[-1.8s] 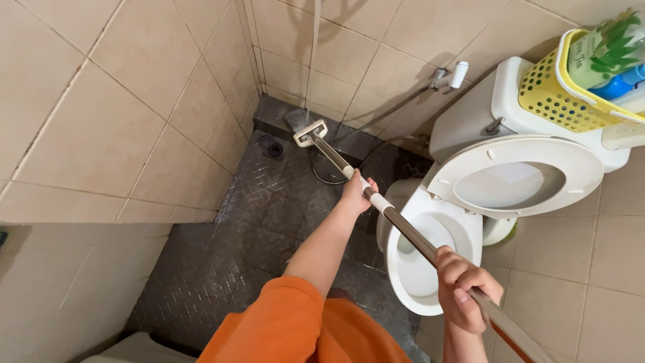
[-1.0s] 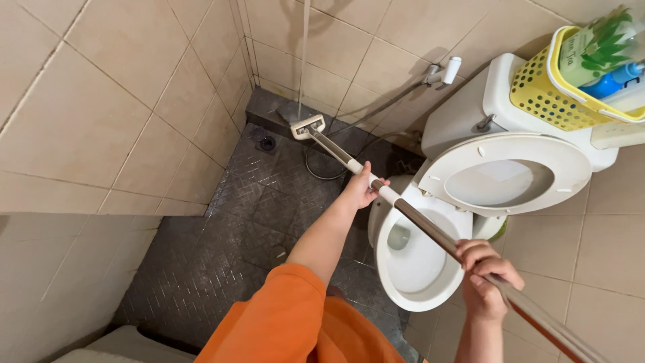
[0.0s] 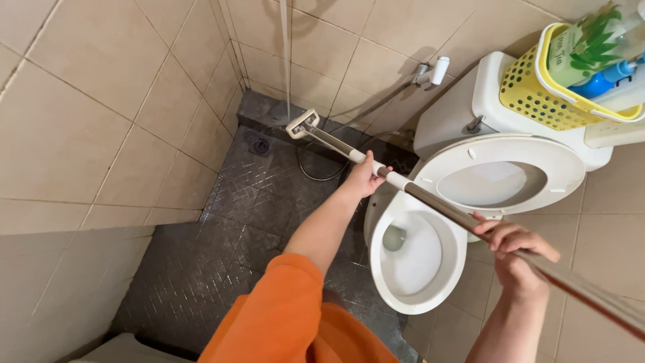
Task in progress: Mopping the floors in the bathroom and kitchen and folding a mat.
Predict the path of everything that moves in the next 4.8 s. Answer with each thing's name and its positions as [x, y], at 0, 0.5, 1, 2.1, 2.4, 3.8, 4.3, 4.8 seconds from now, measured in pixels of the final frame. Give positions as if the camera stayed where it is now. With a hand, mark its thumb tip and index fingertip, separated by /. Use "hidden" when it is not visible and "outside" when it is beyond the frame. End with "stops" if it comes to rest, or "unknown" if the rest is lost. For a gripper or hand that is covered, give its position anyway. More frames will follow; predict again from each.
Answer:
flat mop with metal pole: [384, 172] [350, 201] [326, 218] [345, 213] [357, 200] [346, 31] [355, 60] [369, 159]
left hand: [368, 150]/[379, 159] [343, 174]/[348, 183] [324, 189]/[329, 198] [342, 182]/[347, 192] [355, 173]/[359, 180] outside outside [350, 132]/[357, 138]
right hand: [502, 257]/[501, 252] [427, 303]/[434, 311] [372, 334]/[382, 345] [419, 324]/[422, 313] [445, 291]/[453, 269] [331, 13]/[332, 26] [343, 38]/[343, 52] [371, 149]/[368, 152]

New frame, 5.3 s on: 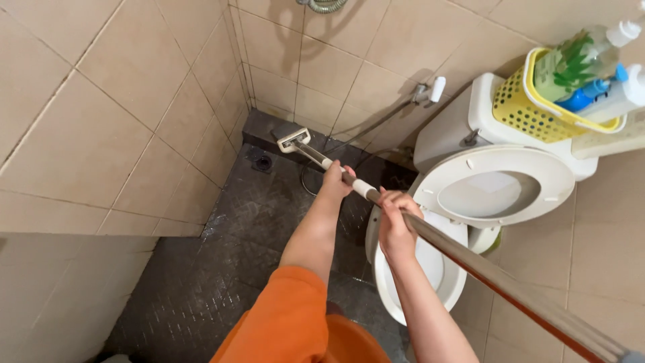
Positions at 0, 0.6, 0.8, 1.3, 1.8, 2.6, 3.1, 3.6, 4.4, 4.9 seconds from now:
flat mop with metal pole: [353, 182] [351, 187] [362, 190] [347, 187] [330, 173] [343, 224] [333, 225] [332, 222] [347, 218] [346, 218]
left hand: [339, 157]/[344, 162] [336, 163]/[338, 168] [350, 164]/[348, 168] [336, 158]/[331, 163] [318, 145]/[317, 148] [333, 201]/[332, 202] [324, 198]/[321, 198] [326, 193]/[324, 194] [344, 194]/[342, 198] [336, 187]/[332, 188]
right hand: [388, 200]/[393, 211] [400, 230]/[403, 237] [428, 237]/[430, 239] unknown

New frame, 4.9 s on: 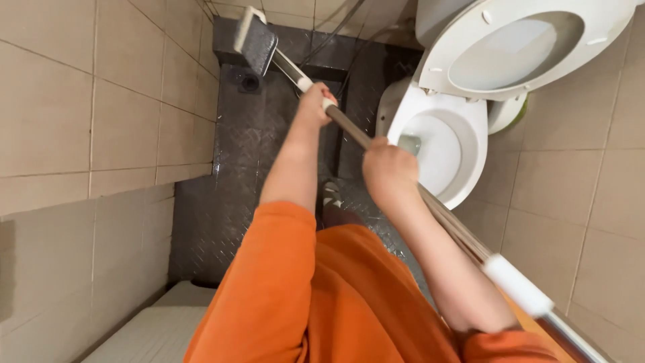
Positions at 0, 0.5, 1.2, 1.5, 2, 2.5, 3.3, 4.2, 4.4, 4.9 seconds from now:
flat mop with metal pole: [343, 121] [343, 119] [330, 124] [328, 120] [331, 126] [329, 136] [325, 135] [340, 132] [342, 129] [346, 132]
left hand: [327, 86]/[322, 89] [326, 80]/[322, 86] [313, 89]/[309, 92] [322, 93]/[318, 98] [329, 111]/[331, 116] [310, 105]/[307, 108] [314, 99]/[310, 104] [335, 109]/[329, 115] [339, 111]/[335, 115] [332, 105]/[329, 108]
right hand: [379, 154]/[385, 152] [399, 181]/[406, 131] [357, 155]/[367, 140] [342, 141]/[352, 118] [337, 143]/[346, 115] [364, 162]/[367, 132] [341, 156]/[351, 119] [352, 157]/[359, 144] [349, 141]/[357, 136] [371, 147]/[374, 149]

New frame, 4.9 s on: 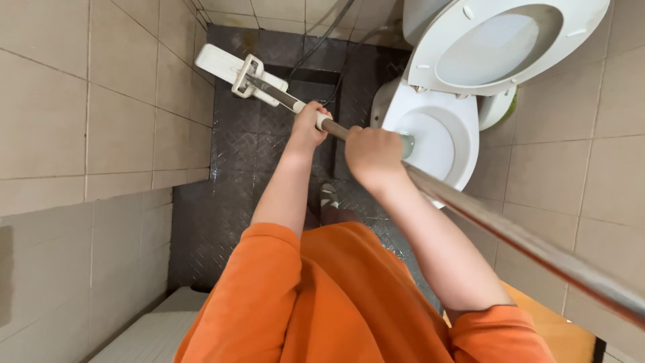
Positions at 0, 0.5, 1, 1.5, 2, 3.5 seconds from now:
flat mop with metal pole: [335, 128] [332, 99] [333, 108] [350, 236] outside outside
left hand: [321, 103]/[318, 106] [315, 90]/[316, 89] [289, 111]/[285, 98] [334, 225]/[302, 205] [397, 303]/[387, 296] outside
right hand: [358, 140]/[361, 142] [418, 171]/[440, 149] outside [459, 175]/[477, 185] outside unknown

